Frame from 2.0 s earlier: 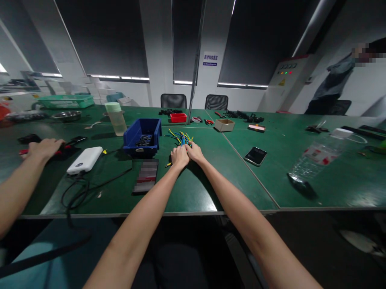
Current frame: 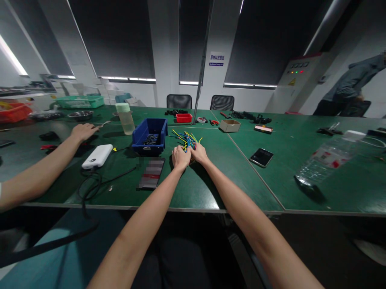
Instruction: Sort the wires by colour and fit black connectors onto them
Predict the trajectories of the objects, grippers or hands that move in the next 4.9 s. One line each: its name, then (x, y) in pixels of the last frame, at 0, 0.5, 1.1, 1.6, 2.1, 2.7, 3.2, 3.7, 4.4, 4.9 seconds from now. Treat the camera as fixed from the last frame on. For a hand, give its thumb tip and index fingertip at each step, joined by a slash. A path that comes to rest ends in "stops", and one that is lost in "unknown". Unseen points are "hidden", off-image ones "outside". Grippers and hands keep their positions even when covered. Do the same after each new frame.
long blue wire: hidden hidden hidden hidden hidden hidden (202, 125) (209, 125) (217, 130) (229, 131)
left hand: (188, 148)/(184, 149) (190, 149)/(190, 151) (181, 155)/(178, 154) (191, 151)/(187, 151) (184, 146)/(184, 149) (184, 143)/(186, 144) (191, 146)/(193, 147) (191, 149)/(194, 147) (197, 151)/(198, 151) (184, 138)/(183, 140)
right hand: (190, 147)/(191, 144) (190, 148)/(192, 145) (190, 149)/(192, 145) (192, 148)/(193, 144) (194, 147)/(194, 145) (195, 142)/(194, 144) (195, 139)/(195, 146) (201, 140)/(199, 145) (200, 146)/(200, 148) (209, 143)/(208, 145)

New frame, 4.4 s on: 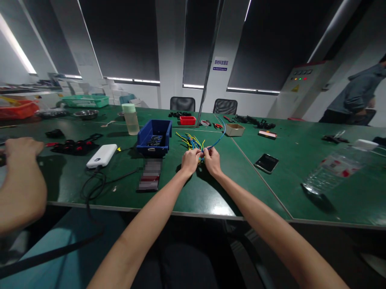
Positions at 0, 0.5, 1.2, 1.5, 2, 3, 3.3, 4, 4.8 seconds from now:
long blue wire: (223, 134) (234, 136) (235, 135) (233, 134) (232, 134) (229, 132) (232, 133) (225, 132) (228, 133)
left hand: (202, 154)/(202, 155) (189, 140)/(189, 142) (158, 143)/(157, 139) (157, 146)/(157, 145) (158, 143)/(157, 142) (158, 145)/(158, 142) unknown
right hand: (206, 149)/(204, 152) (214, 146)/(213, 148) (214, 147)/(214, 148) (214, 147)/(213, 149) (213, 147)/(213, 149) (211, 146)/(211, 147) (214, 144)/(214, 146) (209, 145)/(209, 147) (211, 145)/(211, 147)

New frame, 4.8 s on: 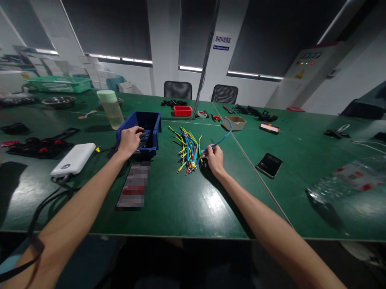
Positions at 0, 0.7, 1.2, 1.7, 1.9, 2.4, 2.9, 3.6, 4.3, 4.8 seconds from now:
long blue wire: (230, 132) (230, 135) (232, 135) (238, 137) (236, 140) (230, 141) (228, 143) (224, 142) stops
small black connector: hidden hidden (150, 131) (196, 158) (193, 158) (186, 159) (187, 160) stops
left hand: (141, 133)/(145, 131) (141, 134)/(146, 130) (150, 134)/(154, 128) (195, 164)/(201, 159) (197, 175)/(203, 170) (189, 164)/(191, 159) stops
right hand: (208, 147)/(208, 148) (209, 146)/(209, 148) (206, 147)/(206, 148) (209, 147)/(210, 147) (209, 147)/(212, 147) (203, 150)/(209, 149) (202, 152)/(208, 150) (200, 153)/(206, 151) stops

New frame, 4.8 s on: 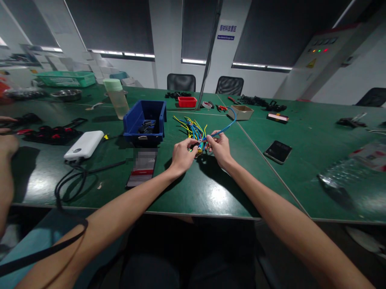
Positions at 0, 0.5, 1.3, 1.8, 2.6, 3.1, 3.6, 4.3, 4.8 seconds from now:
long blue wire: (232, 124) (230, 123) (229, 120) (228, 119) stops

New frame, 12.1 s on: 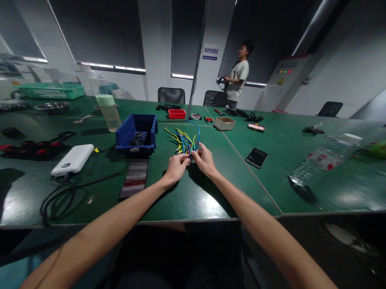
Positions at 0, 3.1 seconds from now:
long blue wire: (199, 133) (218, 135)
right hand: (193, 152)/(195, 142) (217, 145)/(217, 146)

